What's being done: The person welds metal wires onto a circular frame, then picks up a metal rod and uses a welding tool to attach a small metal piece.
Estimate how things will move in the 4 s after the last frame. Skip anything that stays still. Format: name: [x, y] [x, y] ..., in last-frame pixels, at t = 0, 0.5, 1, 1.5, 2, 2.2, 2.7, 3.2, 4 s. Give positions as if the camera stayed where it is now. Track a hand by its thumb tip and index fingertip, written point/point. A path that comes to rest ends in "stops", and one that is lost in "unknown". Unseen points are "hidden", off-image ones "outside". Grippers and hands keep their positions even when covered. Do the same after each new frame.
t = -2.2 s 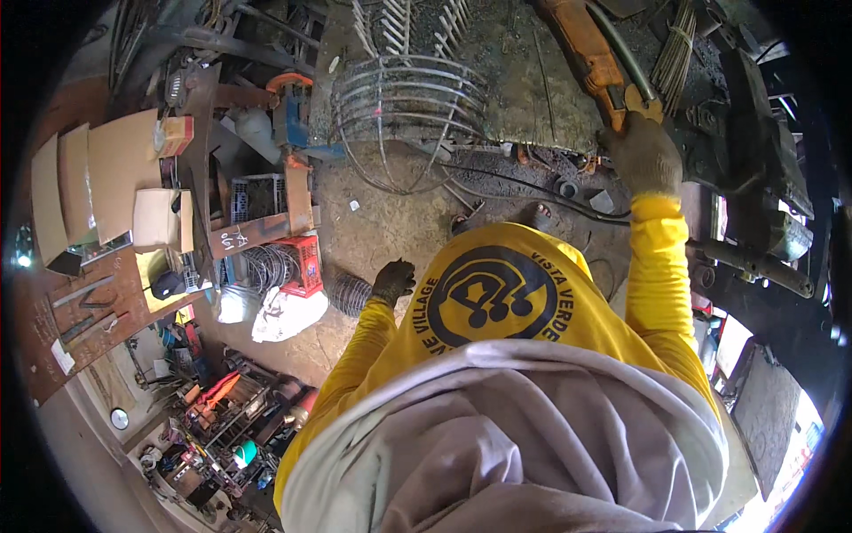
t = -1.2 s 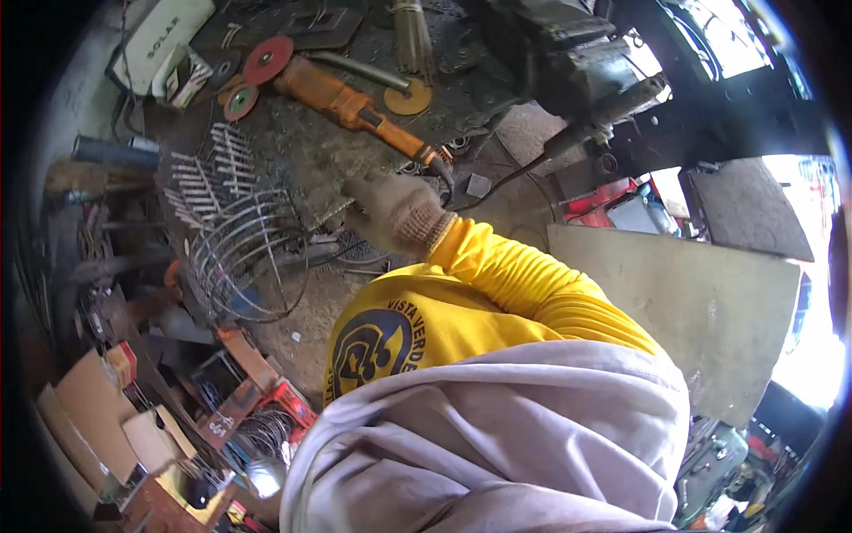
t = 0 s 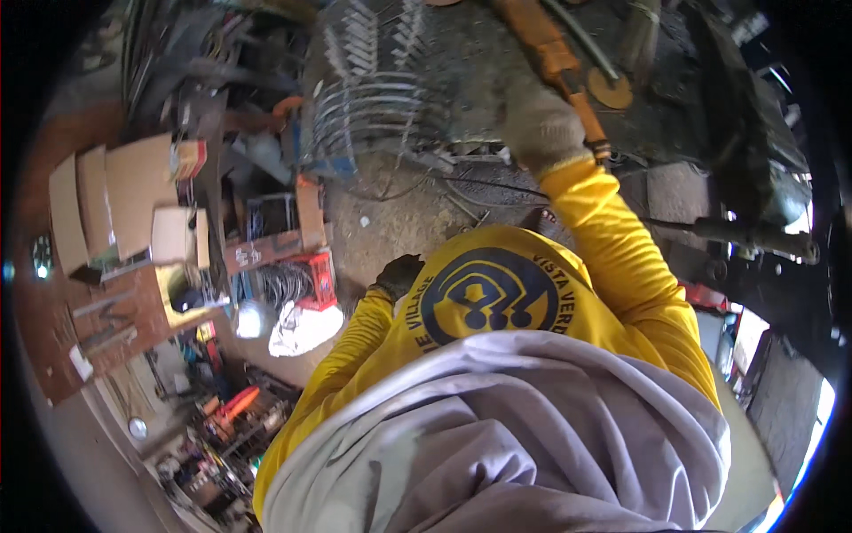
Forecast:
thin straight metal rod: hidden [499, 76] [351, 169] [371, 184] [363, 169] [366, 159] [364, 147] stops
left hand: [422, 271]/[419, 269] [414, 275]/[412, 265] [410, 226]/[412, 205] [359, 250]/[358, 230] [343, 248]/[340, 223] [348, 234]/[342, 209] [357, 218]/[350, 191] [364, 209]/[357, 181] [366, 203]/[355, 178]
right hand: [502, 113]/[510, 100] [516, 104]/[528, 82] [409, 231]/[399, 189] [456, 152]/[458, 120] [443, 151]/[445, 127] [444, 150]/[443, 125] [446, 151]/[444, 124] [446, 152]/[444, 131] [452, 153]/[447, 135]

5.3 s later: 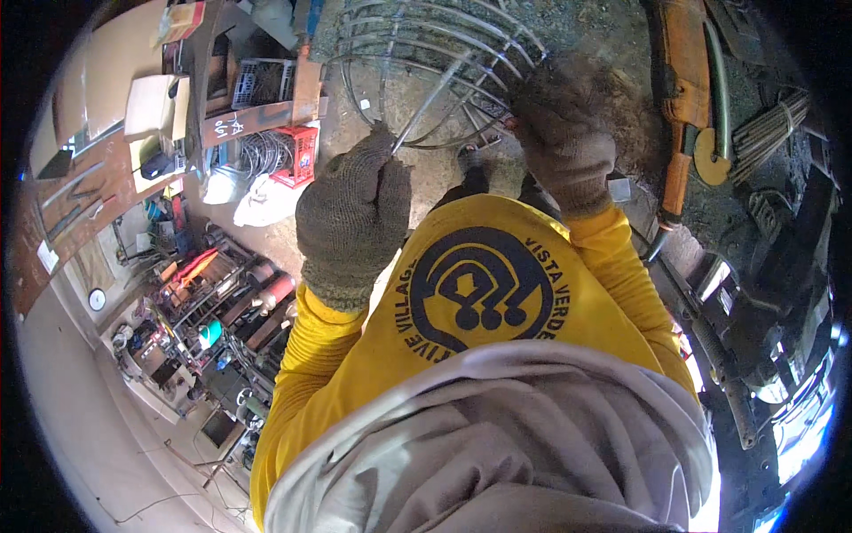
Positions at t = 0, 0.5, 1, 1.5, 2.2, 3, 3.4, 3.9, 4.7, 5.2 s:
thin straight metal rod: [429, 103] [429, 100] [430, 98] [457, 117] [437, 88] [423, 94] [420, 97] [421, 97] [421, 96] hidden
welding electrode holder: [726, 376] [726, 376] [726, 376] [737, 366] [738, 426] [580, 160] [564, 149] [555, 151] [548, 152] [552, 160]
curved wire cage frame: [439, 67] [441, 70] [435, 87] stops
left hand: [400, 166]/[388, 132] [396, 158]/[385, 131] [399, 144]/[390, 129] [419, 126]/[410, 102] [423, 120]/[407, 105] [391, 142]/[379, 119] [390, 146]/[378, 120] [390, 146]/[377, 126] [391, 146]/[378, 127] [382, 142]/[375, 131]
right hand: [519, 121]/[521, 101] [517, 119]/[518, 91] [638, 255]/[660, 240] [716, 309]/[715, 315] [735, 373]/[752, 363] [558, 221]/[562, 183] [547, 207]/[559, 167] [538, 204]/[548, 177] [532, 204]/[545, 167] [539, 209]/[542, 161]

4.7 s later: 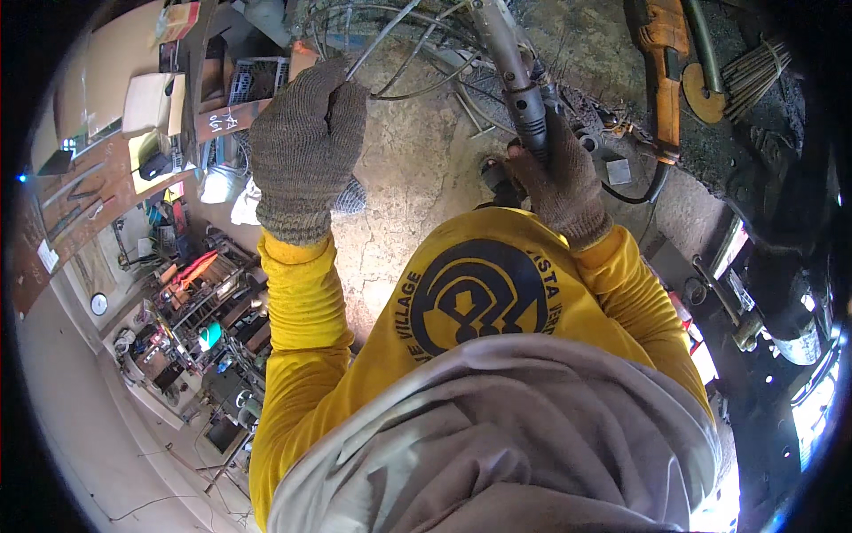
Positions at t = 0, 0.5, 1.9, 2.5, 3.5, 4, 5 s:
welding electrode holder: [516, 76] [519, 78] [512, 74] [514, 77] [501, 77] [508, 90] [494, 81]
left hand: [354, 88]/[340, 70] [347, 87]/[340, 78] [354, 86]/[340, 63] [358, 85]/[342, 68] [351, 86]/[342, 64] [337, 89]/[330, 98] [352, 85]/[345, 62]
right hand: [514, 150]/[526, 114] [522, 154]/[519, 103] [514, 145]/[528, 110] [514, 153]/[514, 98] [507, 150]/[528, 104] [511, 161]/[507, 122] [505, 148]/[524, 96]

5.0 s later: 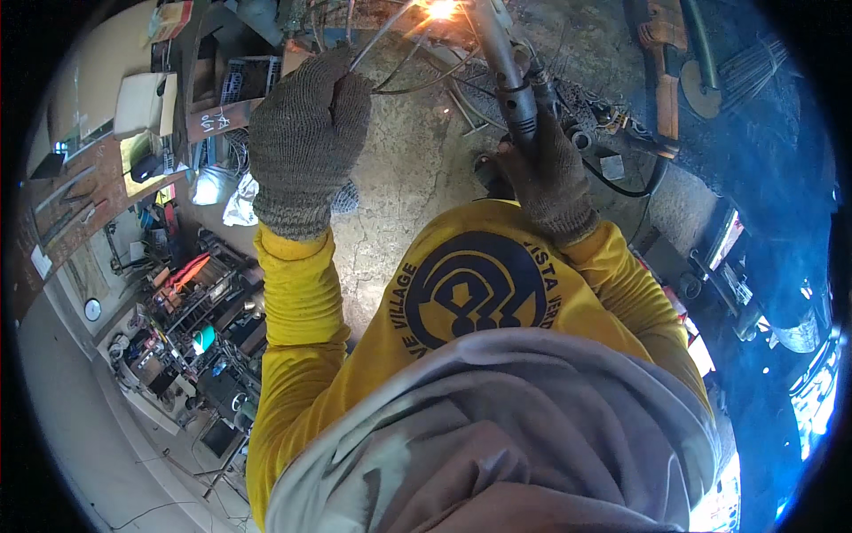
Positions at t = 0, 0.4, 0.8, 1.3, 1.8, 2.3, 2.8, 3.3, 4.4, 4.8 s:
thin straight metal rod: [381, 32] [381, 34] [381, 35] [383, 33] [382, 34] [381, 34] [318, 56] [324, 78] hidden hidden
welding electrode holder: [509, 75] [518, 75] [529, 77] [513, 76] [521, 79] [556, 73] [533, 71] [268, 156] [294, 167] [299, 159]
curved wire cage frame: [398, 27] [398, 27] [398, 27] [398, 27] [398, 27] [398, 27] [398, 27] [398, 27] [408, 10] [407, 12]
left hand: [355, 79]/[348, 55] [335, 92]/[326, 65] [363, 80]/[350, 56] [359, 76]/[352, 52] [339, 87]/[329, 68] [362, 80]/[365, 59] [284, 138]/[278, 102] [333, 183]/[350, 143] [349, 182]/[344, 154] [353, 172]/[349, 145]
right hand: [508, 143]/[526, 92] [507, 156]/[507, 132] [519, 136]/[536, 84] [509, 145]/[541, 80] [509, 154]/[506, 112] [527, 139]/[547, 107] [500, 161]/[522, 106] [333, 239]/[327, 150] [478, 44]/outside [473, 47]/outside

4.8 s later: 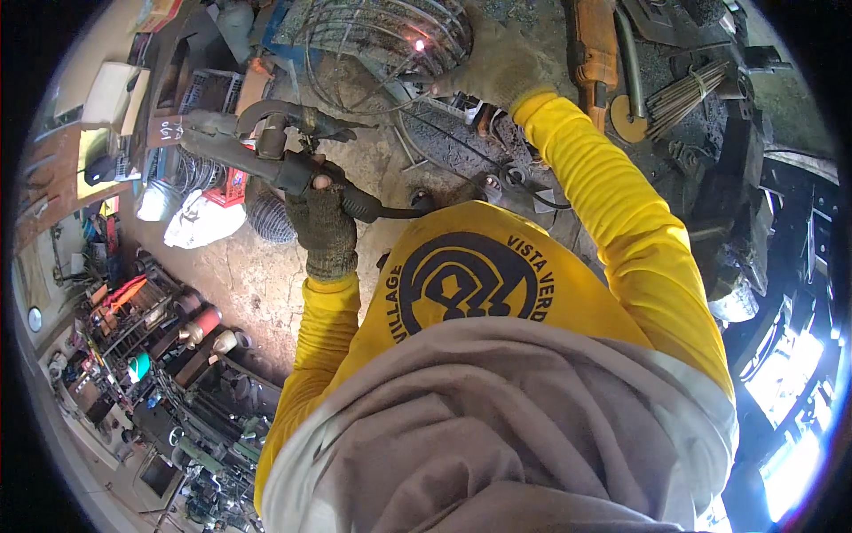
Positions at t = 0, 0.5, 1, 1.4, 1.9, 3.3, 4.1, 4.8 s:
thin straight metal rod: hidden hidden hidden [338, 64] [340, 67] [329, 87] [387, 111] [430, 133]
welding electrode holder: [270, 163] [263, 168] [246, 99] [259, 63] [257, 65] [228, 89] [256, 145] [257, 225]
left hand: [319, 179]/[315, 156] [311, 187]/[302, 167] [288, 121]/[300, 97] [298, 90]/[309, 62] [278, 100]/[311, 60] [243, 130]/[279, 82] [281, 198]/[301, 152] [284, 268]/[296, 215]
right hand: [437, 79]/[453, 6] [474, 81]/[485, 18] [419, 106]/[407, 104] [399, 109]/[438, 82] [392, 114]/[434, 74] [423, 84]/[399, 84] [387, 114]/[358, 111] [437, 159]/[423, 155]

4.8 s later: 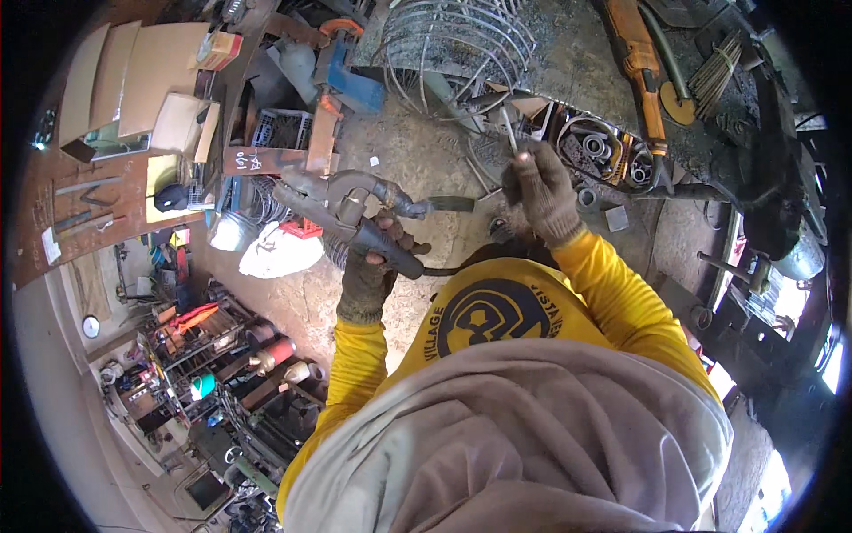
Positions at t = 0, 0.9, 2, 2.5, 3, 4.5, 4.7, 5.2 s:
thin straight metal rod: [510, 133] [441, 142] [465, 95] [407, 53] [407, 56] [403, 64] [401, 63] [407, 68]
welding electrode holder: [349, 223] [266, 133] [297, 21] [403, 40] [380, 47] [408, 60] [410, 61] [368, 53]
left hand: [377, 262]/[387, 216] [296, 170]/[305, 146] [293, 64]/[324, 39] [401, 73]/[412, 73] [371, 69]/[388, 64] [405, 117]/[412, 88] [405, 110]/[420, 93] [378, 96]/[391, 81]
right hand: [519, 155]/[505, 156] [436, 182]/[434, 179] [445, 151]/[461, 143] [390, 101]/[409, 86] [391, 100]/[409, 82] [391, 109]/[404, 91] [386, 110]/[399, 92] [390, 121]/[405, 102]

